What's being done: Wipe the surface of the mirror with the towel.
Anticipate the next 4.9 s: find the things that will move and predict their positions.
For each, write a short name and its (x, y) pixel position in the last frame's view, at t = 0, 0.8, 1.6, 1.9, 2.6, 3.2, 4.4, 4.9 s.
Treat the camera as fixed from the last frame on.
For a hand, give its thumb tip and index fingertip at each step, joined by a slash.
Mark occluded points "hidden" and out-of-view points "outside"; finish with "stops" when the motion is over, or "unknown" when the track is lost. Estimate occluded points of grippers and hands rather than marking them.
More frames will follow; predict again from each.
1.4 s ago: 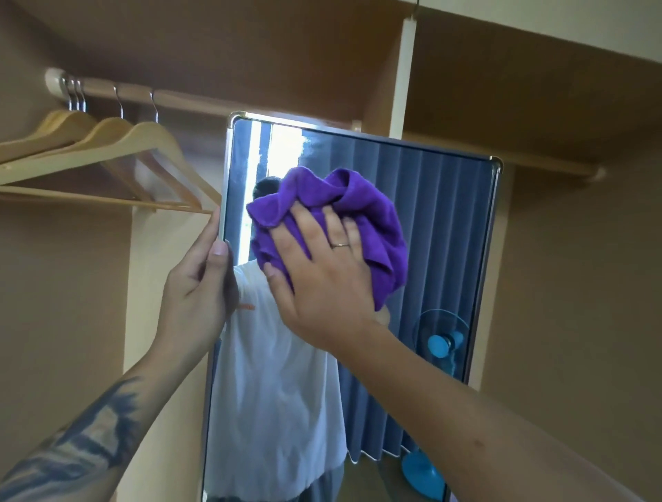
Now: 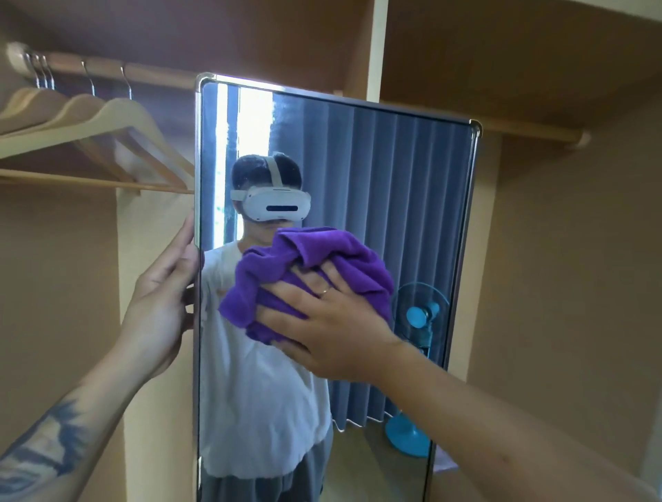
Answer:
purple towel: (308, 282) (283, 292) (412, 340) (373, 359) (398, 368) (265, 374) (381, 395) (382, 411)
left hand: (199, 244)/(200, 212) (199, 262)/(200, 228) (195, 316)/(191, 277) (196, 349)/(193, 309) (193, 354)/(188, 315) (190, 370)/(191, 338) (200, 391)/(188, 362) (196, 410)/(191, 384)
right hand: (280, 332)/(262, 298) (220, 304)/(235, 260) (368, 343)/(387, 307) (320, 357)/(348, 320) (365, 386)/(373, 350) (224, 405)/(223, 368) (333, 406)/(344, 369) (336, 419)/(349, 374)

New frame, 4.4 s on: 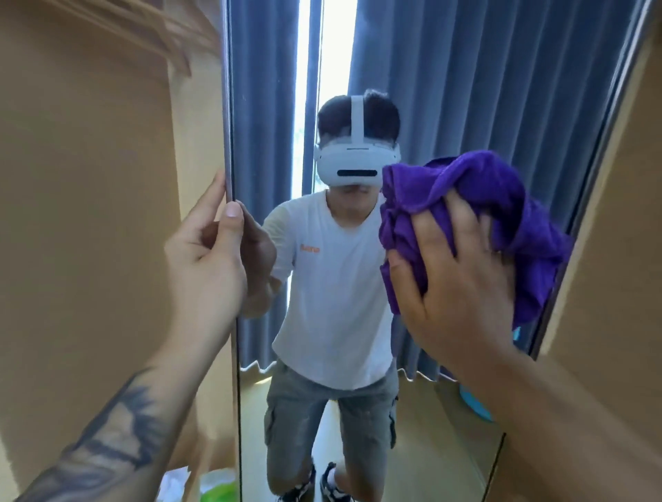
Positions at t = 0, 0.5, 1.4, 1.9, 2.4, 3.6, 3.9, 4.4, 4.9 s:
purple towel: (474, 236) (477, 252) (472, 224) (480, 257) (335, 248) (436, 295) (523, 325) (435, 347) (304, 346)
left hand: (233, 212)/(221, 179) (225, 219)/(216, 177) (232, 240)/(232, 201) (229, 277)/(223, 230) (229, 272)/(233, 249) (226, 297)/(232, 258) (230, 330)/(224, 282) (242, 357)/(227, 314) (240, 367)/(227, 326)
right hand: (401, 252)/(419, 203) (406, 259)/(429, 198) (404, 229)/(421, 170) (417, 256)/(431, 194) (285, 267)/(274, 206) (378, 300)/(386, 239) (471, 311)/(503, 259) (378, 330)/(414, 282) (256, 365)/(237, 315)

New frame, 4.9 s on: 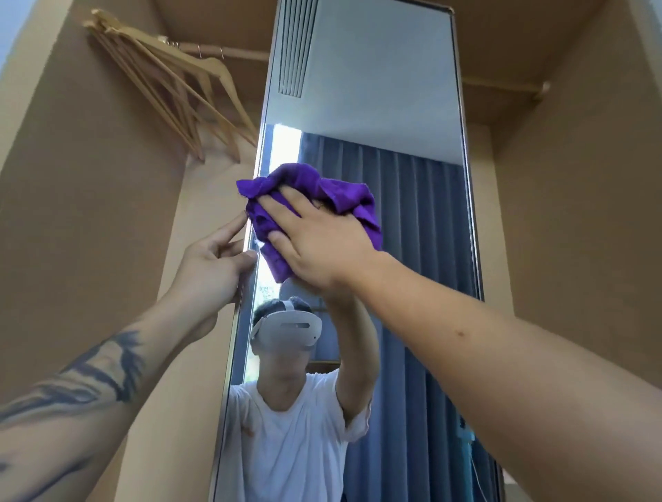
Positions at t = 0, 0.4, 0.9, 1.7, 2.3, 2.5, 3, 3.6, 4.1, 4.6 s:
purple towel: (311, 217) (430, 231) (358, 243) (447, 255) (303, 231) (304, 235) (410, 238) (405, 260) (308, 305) (437, 317)
left hand: (253, 255)/(249, 213) (253, 251)/(249, 212) (254, 253)/(250, 216) (254, 251)/(250, 218) (255, 254)/(252, 220) (253, 255)/(253, 223) (254, 256)/(253, 227) (243, 302)/(243, 265) (241, 319)/(242, 285) (240, 320)/(238, 285)
right hand: (274, 227)/(264, 190) (396, 224)/(404, 191) (318, 228)/(335, 197) (416, 238)/(436, 210) (261, 237)/(262, 200) (262, 242)/(260, 201) (370, 243)/(375, 205) (364, 256)/(381, 215) (269, 331)/(265, 281) (396, 330)/(406, 282)

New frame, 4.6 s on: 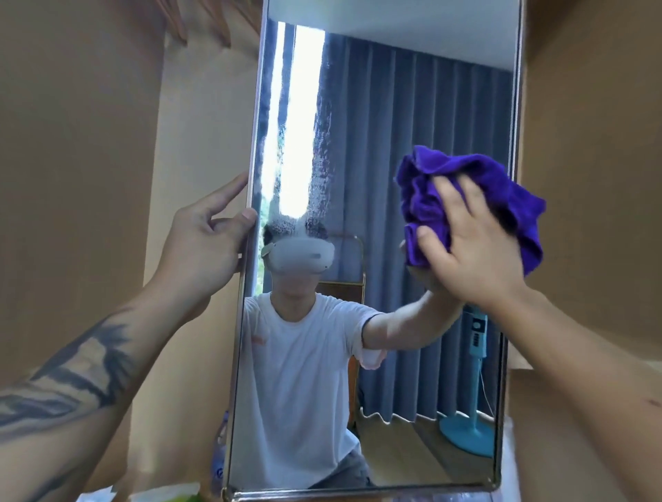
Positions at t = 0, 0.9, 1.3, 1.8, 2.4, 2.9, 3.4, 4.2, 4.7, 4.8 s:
purple towel: (469, 210) (347, 198) (498, 224) (360, 208) (466, 242) (440, 267) (330, 270) (345, 298) (450, 304) (483, 307)
left hand: (251, 206)/(248, 165) (252, 206)/(250, 168) (250, 204)/(246, 167) (250, 205)/(248, 167) (249, 205)/(248, 167) (245, 238)/(241, 197) (241, 253)/(244, 215) (241, 286)/(240, 241) stops
right hand: (422, 224)/(436, 174) (310, 230)/(297, 175) (453, 237)/(465, 183) (308, 231)/(312, 174) (423, 259)/(429, 208) (385, 268)/(413, 224) (289, 292)/(277, 232) (292, 323)/(295, 264) (413, 322)/(409, 271) (448, 321)/(449, 269)

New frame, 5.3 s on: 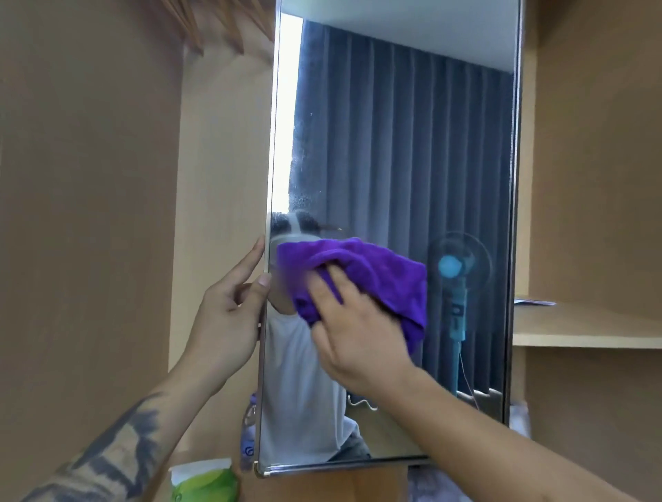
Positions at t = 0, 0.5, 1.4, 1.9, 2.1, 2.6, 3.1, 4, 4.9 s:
purple towel: (354, 290) (408, 304) (349, 322) (448, 328) (500, 331) (346, 344) (458, 350) (344, 369) (380, 376)
left hand: (267, 273)/(268, 235) (263, 274)/(265, 240) (264, 316)/(266, 280) (262, 316)/(261, 282) (262, 316)/(259, 280) (264, 316)/(265, 282) (263, 319)/(263, 286) (266, 328)/(262, 285) (265, 367)/(262, 323)
right hand: (314, 320)/(308, 267) (376, 325)/(366, 279) (300, 346)/(302, 297) (416, 352)/(411, 310) (468, 347)/(473, 308) (302, 369)/(298, 317) (426, 377)/(416, 336) (308, 406)/(297, 354) (334, 402)/(334, 352)

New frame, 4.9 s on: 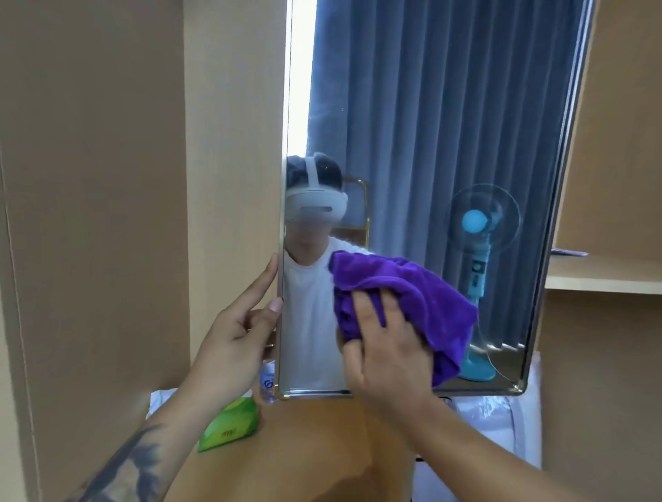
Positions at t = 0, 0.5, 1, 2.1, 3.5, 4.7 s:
purple towel: (401, 313) (417, 328) (502, 349) (487, 349) (403, 355) (377, 348)
left hand: (283, 298)/(279, 254) (277, 297)/(277, 258) (278, 297)/(278, 259) (279, 299)/(276, 260) (279, 301)/(275, 264) (277, 308)/(279, 271)
right hand: (353, 336)/(354, 288) (386, 360)/(374, 320) (456, 355)/(465, 316) (443, 364)/(446, 321) (363, 383)/(356, 340) (330, 376)/(330, 334)

